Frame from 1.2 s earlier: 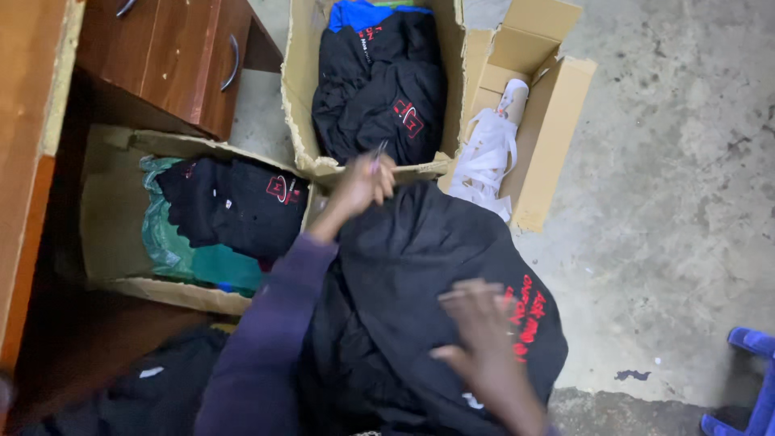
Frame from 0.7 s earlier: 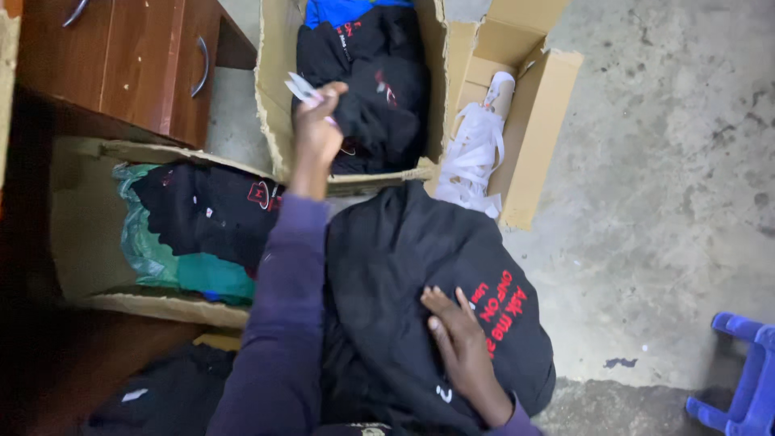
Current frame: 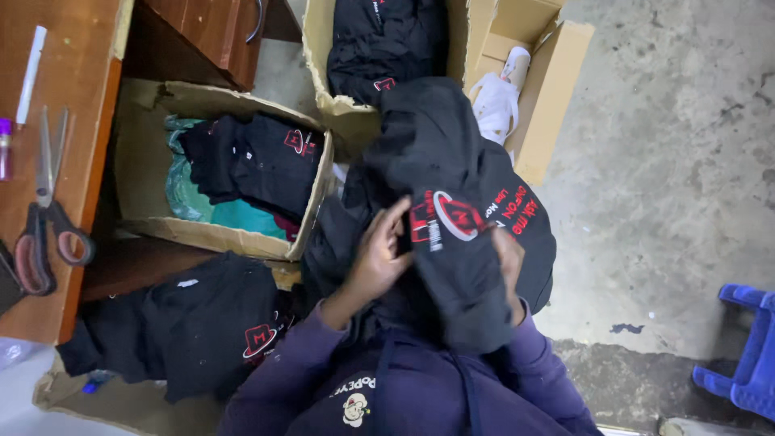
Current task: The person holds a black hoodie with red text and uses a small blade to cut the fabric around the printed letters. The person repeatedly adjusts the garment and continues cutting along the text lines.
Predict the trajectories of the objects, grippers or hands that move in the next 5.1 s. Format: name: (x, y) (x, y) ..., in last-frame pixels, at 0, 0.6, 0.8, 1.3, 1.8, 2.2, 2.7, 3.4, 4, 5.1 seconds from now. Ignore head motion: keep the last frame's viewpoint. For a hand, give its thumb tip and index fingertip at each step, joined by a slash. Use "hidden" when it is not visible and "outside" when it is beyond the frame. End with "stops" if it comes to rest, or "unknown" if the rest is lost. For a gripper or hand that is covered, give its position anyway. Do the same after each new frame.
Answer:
black garment with red and white lettering: (438, 200) (384, 215) (408, 229) (424, 207) (389, 224) (404, 217) stops
small metal thread snips: (308, 74) (245, 173) (214, 223) (170, 240) (133, 254) hidden hidden (417, 263) (420, 263) (410, 258)
left hand: (423, 257)/(408, 209) (335, 237)/(341, 227) (276, 201)/(284, 193) (365, 164)/(368, 149) (204, 219)/(201, 209) (392, 227)/(390, 222) (403, 259)/(412, 230) (420, 281)/(415, 263) (422, 278)/(421, 265) (413, 271)/(410, 256)
right hand: (468, 270)/(469, 271) (436, 274)/(429, 248) (534, 195)/(523, 177) (475, 217)/(481, 193) (538, 277)/(543, 240) (467, 244)/(460, 220) (422, 260)/(426, 240) (439, 248)/(442, 229) (441, 249)/(444, 232) (441, 266)/(440, 245)

